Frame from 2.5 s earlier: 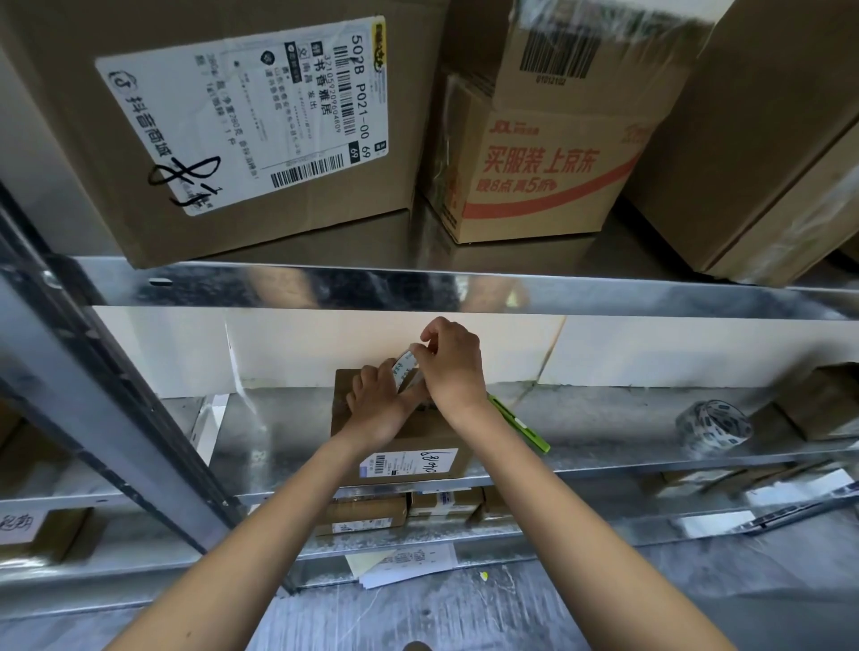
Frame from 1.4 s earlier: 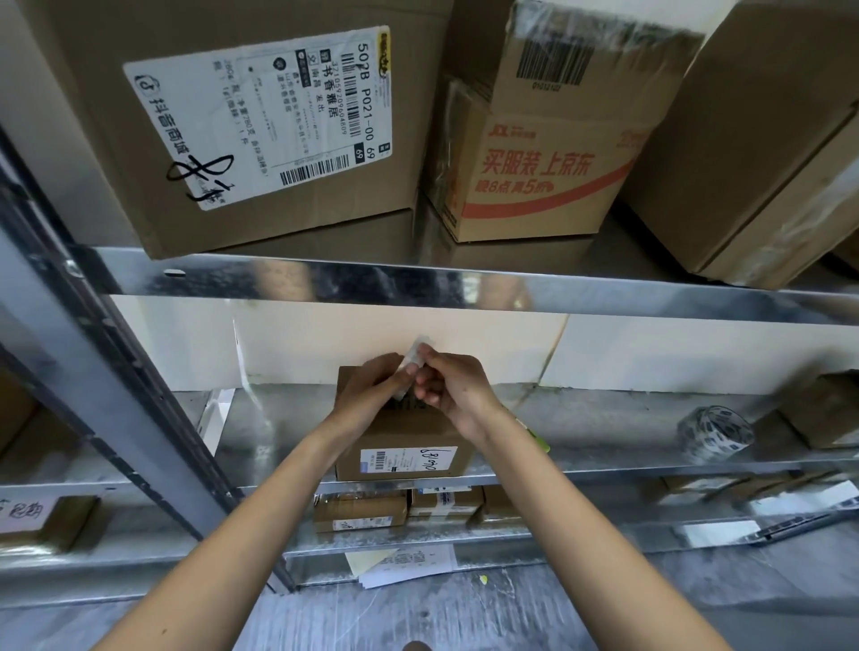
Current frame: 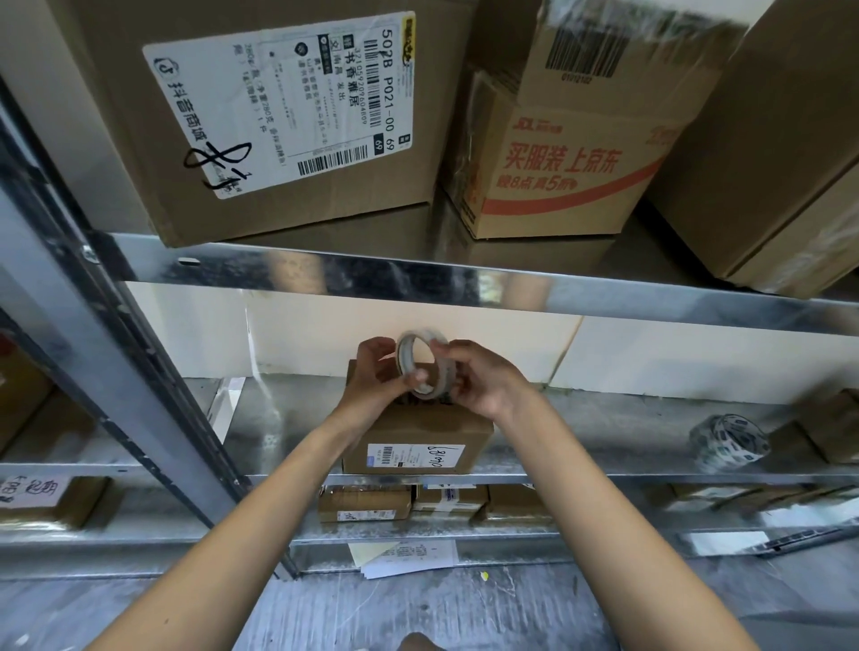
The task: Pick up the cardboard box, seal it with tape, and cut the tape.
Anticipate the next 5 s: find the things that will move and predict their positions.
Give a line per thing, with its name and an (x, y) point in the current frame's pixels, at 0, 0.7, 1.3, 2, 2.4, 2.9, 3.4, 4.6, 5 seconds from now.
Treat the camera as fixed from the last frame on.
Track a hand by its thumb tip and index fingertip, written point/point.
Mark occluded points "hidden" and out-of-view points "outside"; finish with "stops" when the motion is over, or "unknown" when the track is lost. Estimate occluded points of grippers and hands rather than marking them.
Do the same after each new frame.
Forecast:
narrow roll of clear tape: (424, 364) (418, 357) (420, 351) (418, 346) (416, 347) (418, 349) (428, 356) (429, 357) (439, 366)
left hand: (436, 380)/(406, 350) (439, 374)/(434, 348) (429, 373)/(438, 358) (429, 372)/(433, 361) (427, 374)/(438, 358) (425, 379)/(434, 364) (441, 380)/(444, 386) (443, 384)/(443, 367) (453, 402)/(436, 387)
right hand: (423, 350)/(429, 356) (432, 359)/(428, 337) (415, 347)/(430, 334) (412, 344)/(428, 334) (417, 340)/(433, 327) (419, 360)/(437, 346) (458, 344)/(447, 343) (446, 368)/(447, 369) (470, 340)/(483, 346)

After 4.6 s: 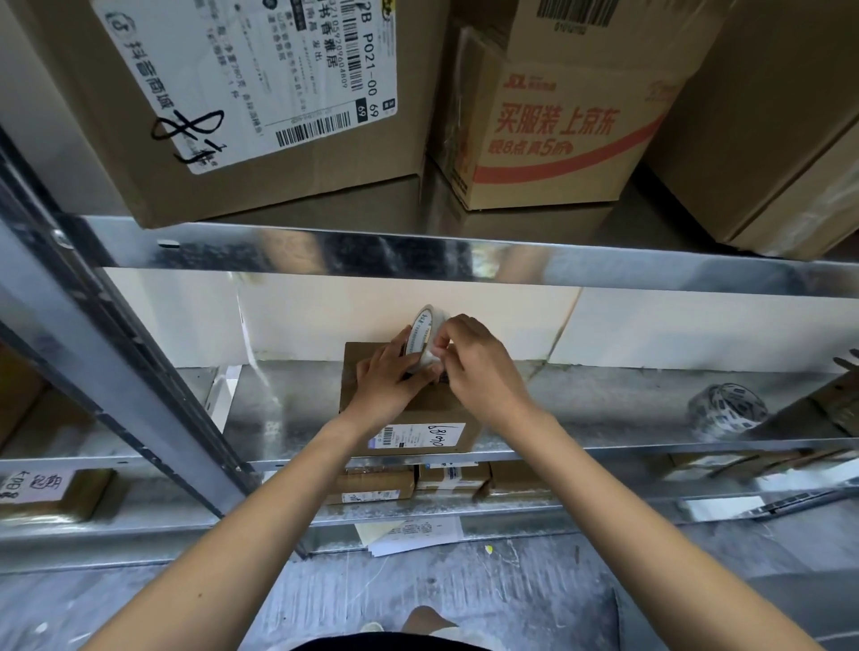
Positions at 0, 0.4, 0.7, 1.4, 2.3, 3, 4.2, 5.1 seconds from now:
narrow roll of clear tape: (425, 337) (435, 345) (422, 364) (445, 352) (453, 353) (452, 350) (389, 348) (356, 347)
left hand: (440, 363)/(440, 346) (451, 380)/(434, 367) (428, 380)/(417, 360) (436, 355)/(431, 323) (424, 346)/(432, 342) (428, 344)/(430, 341) (353, 338)/(352, 332) (325, 342)/(321, 342)
right hand: (443, 347)/(444, 348) (466, 318)/(480, 323) (481, 345)/(488, 352) (501, 365)/(505, 369) (490, 379)/(494, 375) (476, 375)/(481, 361) (418, 391)/(463, 352) (373, 392)/(430, 350)

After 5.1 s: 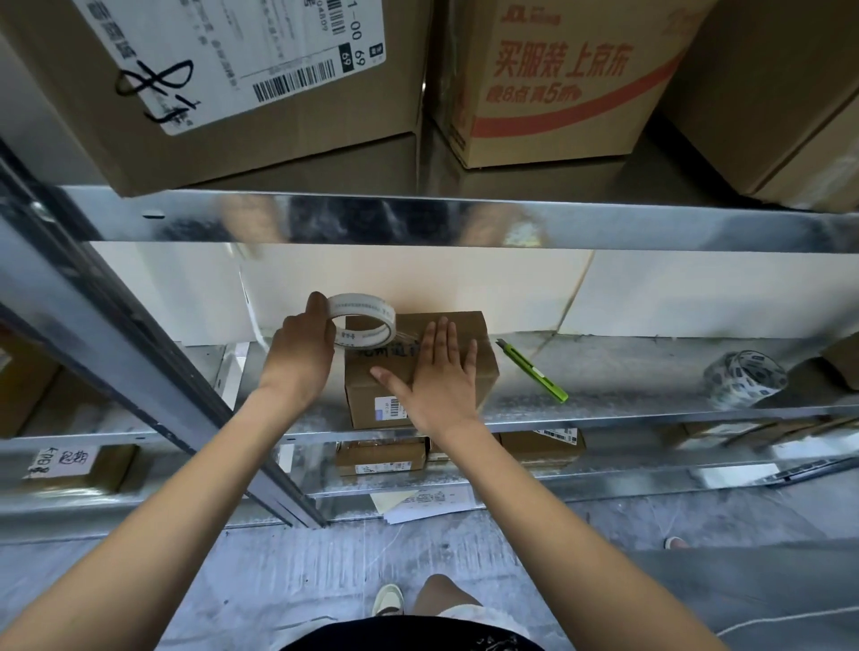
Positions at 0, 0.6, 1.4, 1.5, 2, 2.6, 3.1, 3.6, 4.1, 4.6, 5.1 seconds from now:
small brown cardboard box with white label: (415, 369) (415, 369) (415, 369) (415, 369) (415, 369) (432, 364) (358, 353) (406, 358) (411, 356) (412, 354) (421, 352)
narrow roll of clear tape: (360, 321) (315, 336) (309, 359) (310, 358) (309, 361) (317, 351) (328, 283) (414, 289) (374, 289) (362, 290) (306, 316)
left hand: (327, 316)/(324, 317) (258, 354)/(273, 339) (266, 382)/(278, 348) (267, 380)/(279, 347) (285, 368)/(263, 349) (336, 356)/(364, 370) (339, 289)/(337, 298) (386, 288)/(362, 277) (343, 285)/(336, 282) (328, 285)/(323, 288) (274, 317)/(271, 320)
right hand: (378, 366)/(435, 323) (378, 367)/(435, 323) (377, 363)/(422, 318) (353, 367)/(401, 318) (332, 390)/(354, 325) (341, 361)/(369, 308) (364, 316)/(380, 275) (436, 322)/(446, 290) (423, 326)/(449, 285) (357, 357)/(434, 296) (367, 360)/(427, 292)

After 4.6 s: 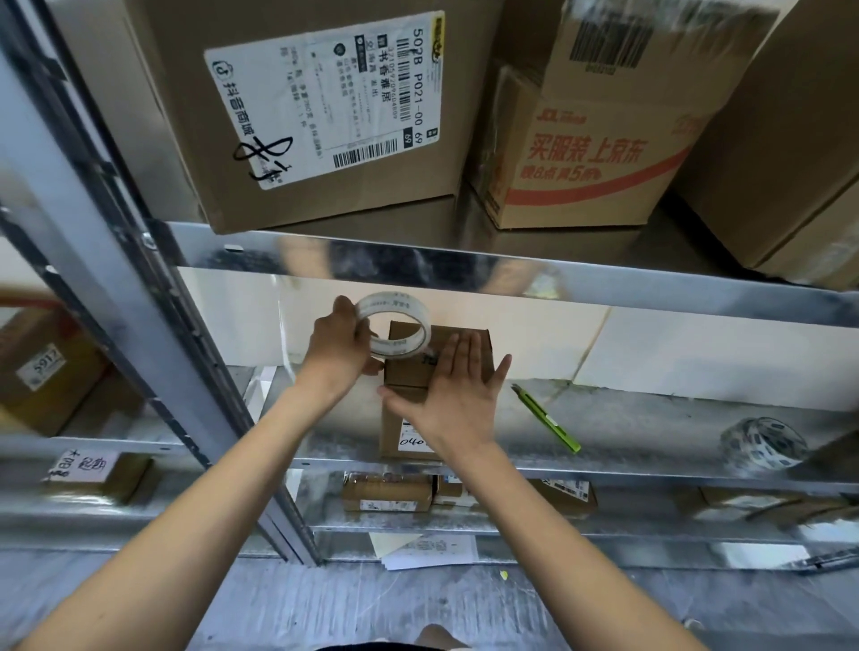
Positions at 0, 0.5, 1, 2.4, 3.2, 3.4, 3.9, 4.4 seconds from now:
small brown cardboard box with white label: (432, 389) (440, 389) (449, 387) (440, 366) stops
narrow roll of clear tape: (392, 325) (337, 345) (356, 360) (411, 420) (414, 432) (412, 430) (426, 430) (430, 428)
left hand: (362, 318)/(357, 321) (309, 343)/(306, 346) (336, 361)/(334, 365) (446, 449)/(395, 370) (414, 461)/(402, 380) (411, 458)/(401, 376) (419, 466)/(422, 375) (422, 465)/(423, 373)
right hand: (383, 387)/(457, 336) (391, 390)/(451, 332) (396, 384)/(406, 338) (428, 392)/(423, 373) (418, 406)/(435, 401) (418, 402)/(425, 397) (427, 392)/(430, 384) (434, 390)/(438, 393)

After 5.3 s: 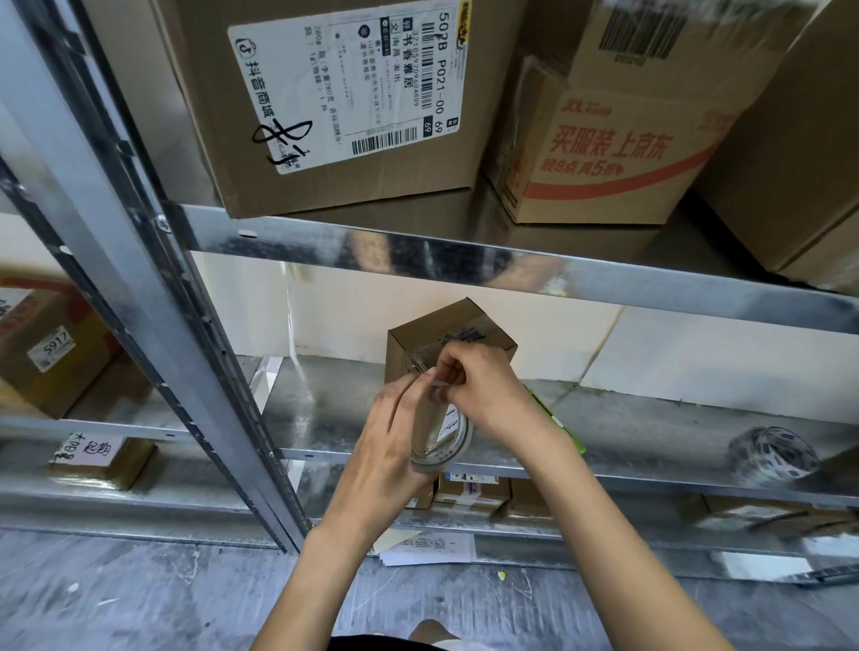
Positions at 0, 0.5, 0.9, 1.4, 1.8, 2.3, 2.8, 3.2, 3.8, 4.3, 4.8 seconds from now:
left hand: (446, 459)/(433, 366) (450, 462)/(431, 361) (459, 466)/(443, 366) (464, 463)/(444, 363) (463, 463)/(446, 363) (459, 463)/(445, 365) (461, 456)/(440, 363) (451, 466)/(442, 370) (446, 470)/(445, 371) (444, 478)/(449, 372) (463, 475)/(445, 367)
right hand: (432, 394)/(439, 382) (427, 390)/(437, 377) (438, 394)/(453, 379) (433, 390)/(446, 376) (434, 381)/(449, 378) (432, 382)/(448, 380) (431, 380)/(444, 373) (432, 382)/(441, 378) (436, 383)/(440, 383) (434, 401)/(446, 384) (429, 399)/(456, 390)

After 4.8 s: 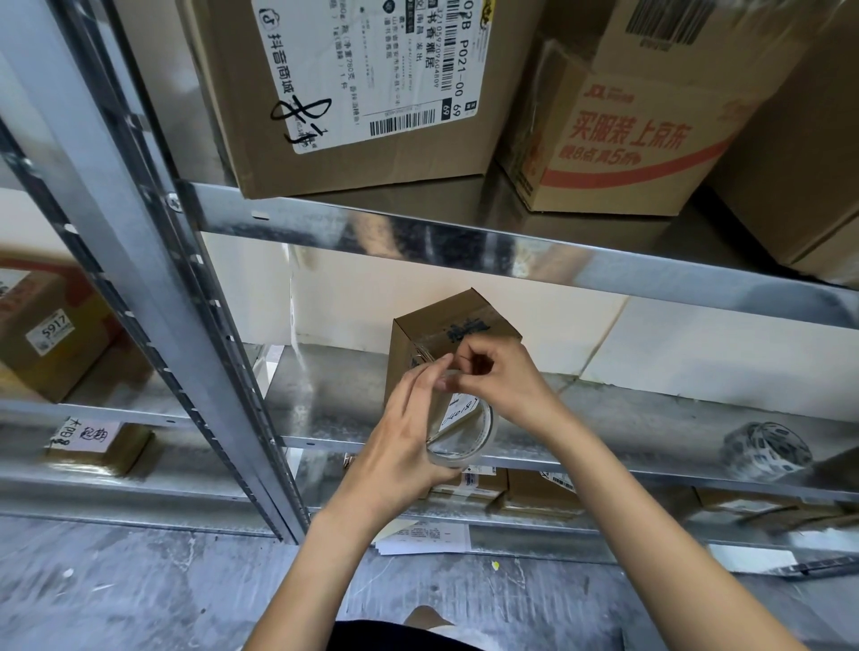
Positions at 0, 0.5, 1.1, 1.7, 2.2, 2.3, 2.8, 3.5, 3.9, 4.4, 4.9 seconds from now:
left hand: (469, 463)/(454, 356) (455, 455)/(464, 357) (467, 462)/(465, 355) (444, 456)/(459, 360) (470, 468)/(457, 355) (470, 468)/(456, 356) (449, 464)/(454, 365) (436, 460)/(467, 392) (423, 457)/(456, 379) (429, 465)/(457, 374) (419, 454)/(450, 378)
right hand: (437, 388)/(464, 379) (472, 376)/(467, 371) (473, 375)/(470, 376) (459, 373)/(454, 363) (454, 378)/(456, 365) (453, 379)/(459, 366) (456, 375)/(457, 368) (479, 402)/(477, 398) (466, 391)/(464, 383) (457, 381)/(454, 361) (464, 375)/(447, 364)

